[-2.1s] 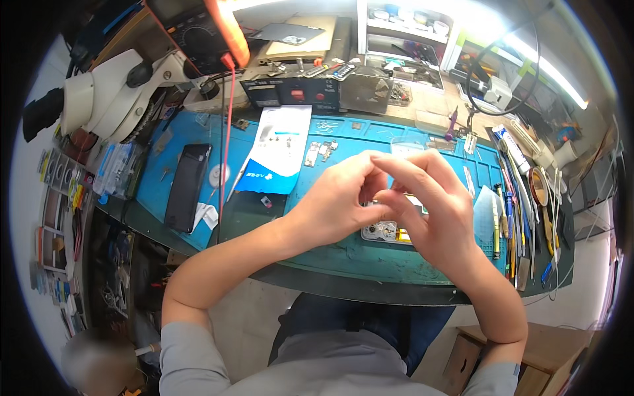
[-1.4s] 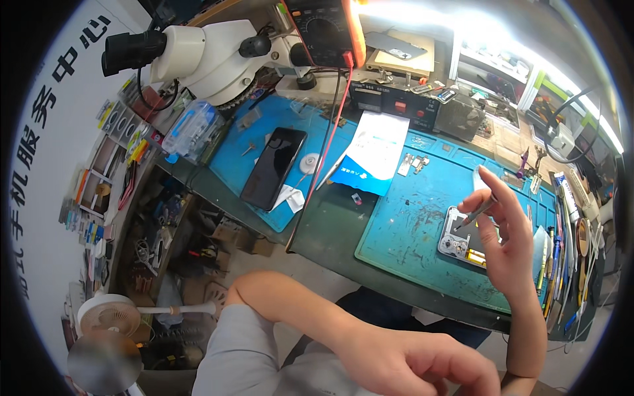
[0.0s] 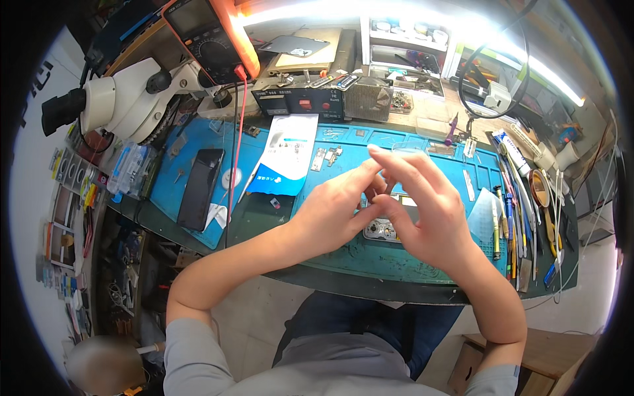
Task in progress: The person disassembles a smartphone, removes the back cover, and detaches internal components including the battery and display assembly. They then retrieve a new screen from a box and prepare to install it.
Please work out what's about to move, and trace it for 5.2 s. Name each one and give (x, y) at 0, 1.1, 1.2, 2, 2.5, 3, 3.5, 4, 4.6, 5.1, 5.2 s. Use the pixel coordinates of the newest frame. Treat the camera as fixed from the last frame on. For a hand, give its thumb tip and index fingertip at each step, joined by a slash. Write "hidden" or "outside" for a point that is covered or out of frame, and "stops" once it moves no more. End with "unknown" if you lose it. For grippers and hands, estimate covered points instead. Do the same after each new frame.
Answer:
silver precision screwdriver: (389, 186) (418, 173) (417, 172) hidden hidden hidden hidden (433, 158) (420, 166) (419, 169) (410, 171)
left hand: (390, 215)/(389, 180) (387, 179)/(390, 175) (386, 189)/(389, 184) (374, 179)/(379, 142) (359, 166)/(364, 132) (370, 183)/(382, 142) (393, 191)/(394, 167) (386, 194)/(388, 186) (386, 204)/(385, 193) (395, 162)/(400, 155) (382, 162)/(388, 156)
right hand: (393, 194)/(373, 150) (420, 174)/(416, 132) (417, 174)/(413, 132) (389, 181)/(380, 144) (376, 169)/(370, 135) (380, 173)/(379, 130) (405, 170)/(393, 123) (432, 160)/(436, 109) (419, 169)/(418, 122) (422, 166)/(426, 120) (413, 169)/(413, 124)

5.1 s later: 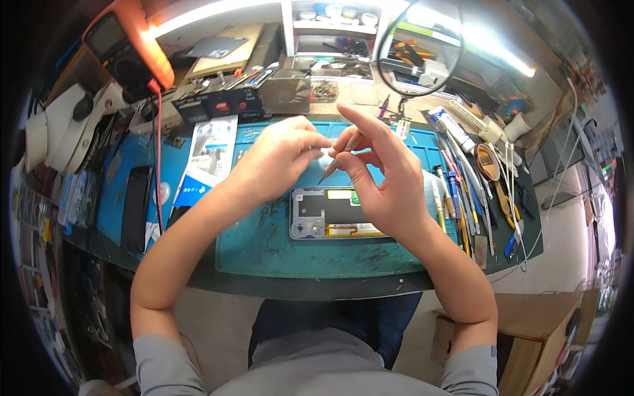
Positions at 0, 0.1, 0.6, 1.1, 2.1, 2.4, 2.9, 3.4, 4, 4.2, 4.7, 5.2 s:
silver precision screwdriver: (339, 159) (330, 162) (331, 159) (378, 121) (305, 169) (304, 149) (304, 147) (302, 155) (305, 152) (313, 149) (324, 151) (304, 162)
left hand: (319, 154)/(325, 146) (305, 156)/(311, 149) (217, 292)/(222, 278) (281, 370)/(293, 385) (280, 189)/(279, 141) (313, 175)/(307, 137) (315, 181)/(314, 139) (304, 175)/(303, 145) (307, 181)/(304, 153) (304, 190)/(296, 175) (321, 156)/(322, 152) (290, 188)/(294, 177)
right hand: (343, 156)/(340, 106) (335, 160)/(327, 113) (343, 142)/(331, 107) (389, 109)/(388, 90) (310, 155)/(295, 122) (303, 154)/(279, 122) (299, 163)/(287, 120) (302, 163)/(286, 120) (308, 160)/(285, 114) (315, 153)/(297, 101) (329, 154)/(315, 105) (308, 171)/(289, 124)

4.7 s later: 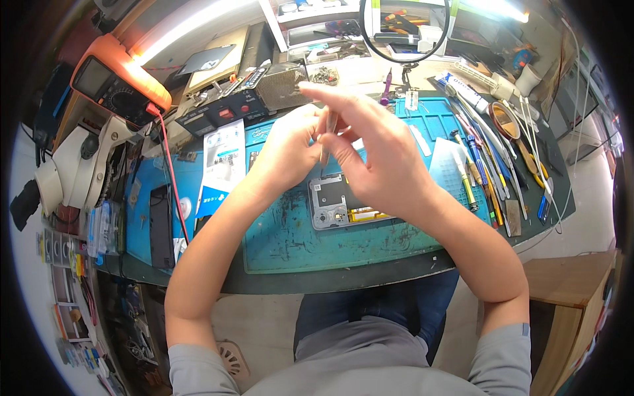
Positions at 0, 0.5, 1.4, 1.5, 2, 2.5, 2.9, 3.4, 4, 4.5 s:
silver precision screwdriver: (328, 137) (311, 151) (295, 153) (298, 149) (299, 150) (316, 140) (316, 160) (308, 171) hidden hidden
left hand: (331, 143)/(332, 139) (306, 181)/(308, 169) (305, 171)/(296, 137) (310, 175)/(300, 140) (311, 169)/(303, 146) (306, 185)/(304, 180) (311, 188)/(306, 182) (300, 193)/(293, 183) (324, 132)/(325, 123) (294, 164)/(302, 127)
right hand: (334, 139)/(308, 92) (318, 160)/(287, 117) (302, 158)/(264, 120) (307, 156)/(270, 118) (298, 160)/(266, 117) (318, 141)/(293, 99) (318, 164)/(284, 120) (313, 180)/(276, 145) (302, 200)/(265, 173) (306, 182)/(268, 153)

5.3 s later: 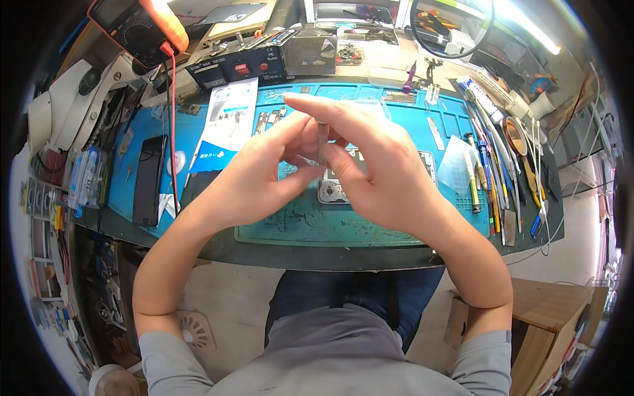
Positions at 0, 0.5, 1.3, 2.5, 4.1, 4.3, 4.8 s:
silver precision screwdriver: (323, 139) (325, 142) (332, 157) hidden (324, 156) (323, 157) (328, 157)
left hand: (331, 176)/(324, 134) (326, 178)/(318, 149) (322, 182)/(323, 167) (315, 185)/(326, 129) (332, 183)/(330, 136) (330, 189)/(330, 139) (338, 192)/(330, 157)
right hand: (325, 154)/(289, 102) (329, 152)/(293, 100) (339, 168)/(303, 122) (321, 172)/(281, 139) (329, 167)/(291, 120) (325, 170)/(289, 121) (331, 166)/(298, 113)

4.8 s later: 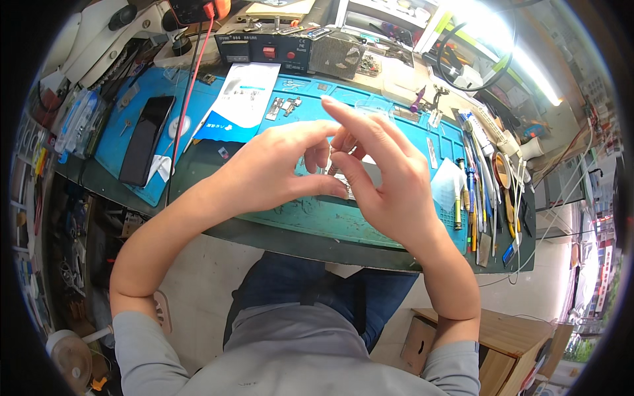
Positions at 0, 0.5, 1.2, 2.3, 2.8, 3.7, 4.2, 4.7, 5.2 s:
silver precision screwdriver: (344, 148) (389, 129) (357, 142) (356, 142) (356, 142) (382, 133) (379, 167) (377, 167) (384, 170)
left hand: (340, 185)/(339, 152) (329, 158)/(327, 150) (345, 133)/(346, 126) (352, 175)/(353, 129) (348, 172)/(360, 119) (340, 164)/(335, 151) (358, 120)/(364, 113) (354, 189)/(362, 172) (358, 190)/(376, 160)
right hand: (341, 159)/(328, 102) (396, 118)/(415, 68) (356, 143)/(353, 93) (344, 161)/(336, 110) (348, 155)/(338, 104) (383, 129)/(394, 74) (376, 164)/(382, 111) (382, 166)/(375, 122) (370, 177)/(365, 140)

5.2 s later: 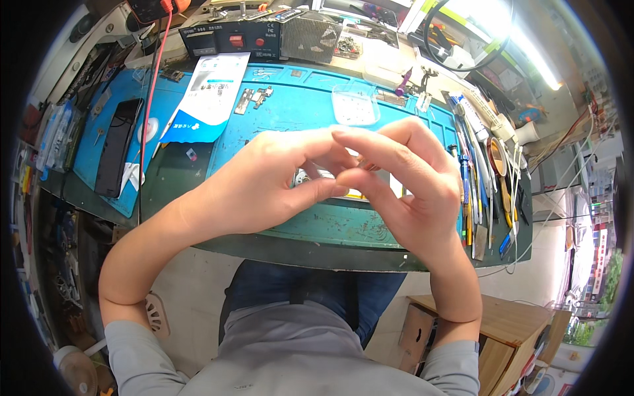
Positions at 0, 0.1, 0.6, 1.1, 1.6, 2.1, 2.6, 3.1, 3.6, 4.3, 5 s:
silver precision screwdriver: (363, 164) (359, 165) (359, 159) (361, 167) (354, 165) (358, 162) (405, 134) (338, 163) (329, 162) (322, 159) (328, 159)
left hand: (336, 187)/(356, 152) (345, 188)/(362, 138) (355, 187)/(357, 134) (354, 185)/(365, 130) (356, 196)/(348, 157) (351, 190)/(343, 154) (350, 117)/(346, 107) (322, 132)/(330, 124) (311, 186)/(317, 170) (330, 183)/(326, 148) (327, 195)/(331, 141)
right hand: (347, 173)/(337, 131) (346, 173)/(332, 129) (348, 165)/(333, 113) (348, 176)/(336, 127) (347, 175)/(331, 118) (346, 173)/(335, 115) (401, 128)/(431, 72) (338, 162)/(333, 104) (324, 174)/(299, 128) (317, 169)/(294, 118) (321, 173)/(300, 109)

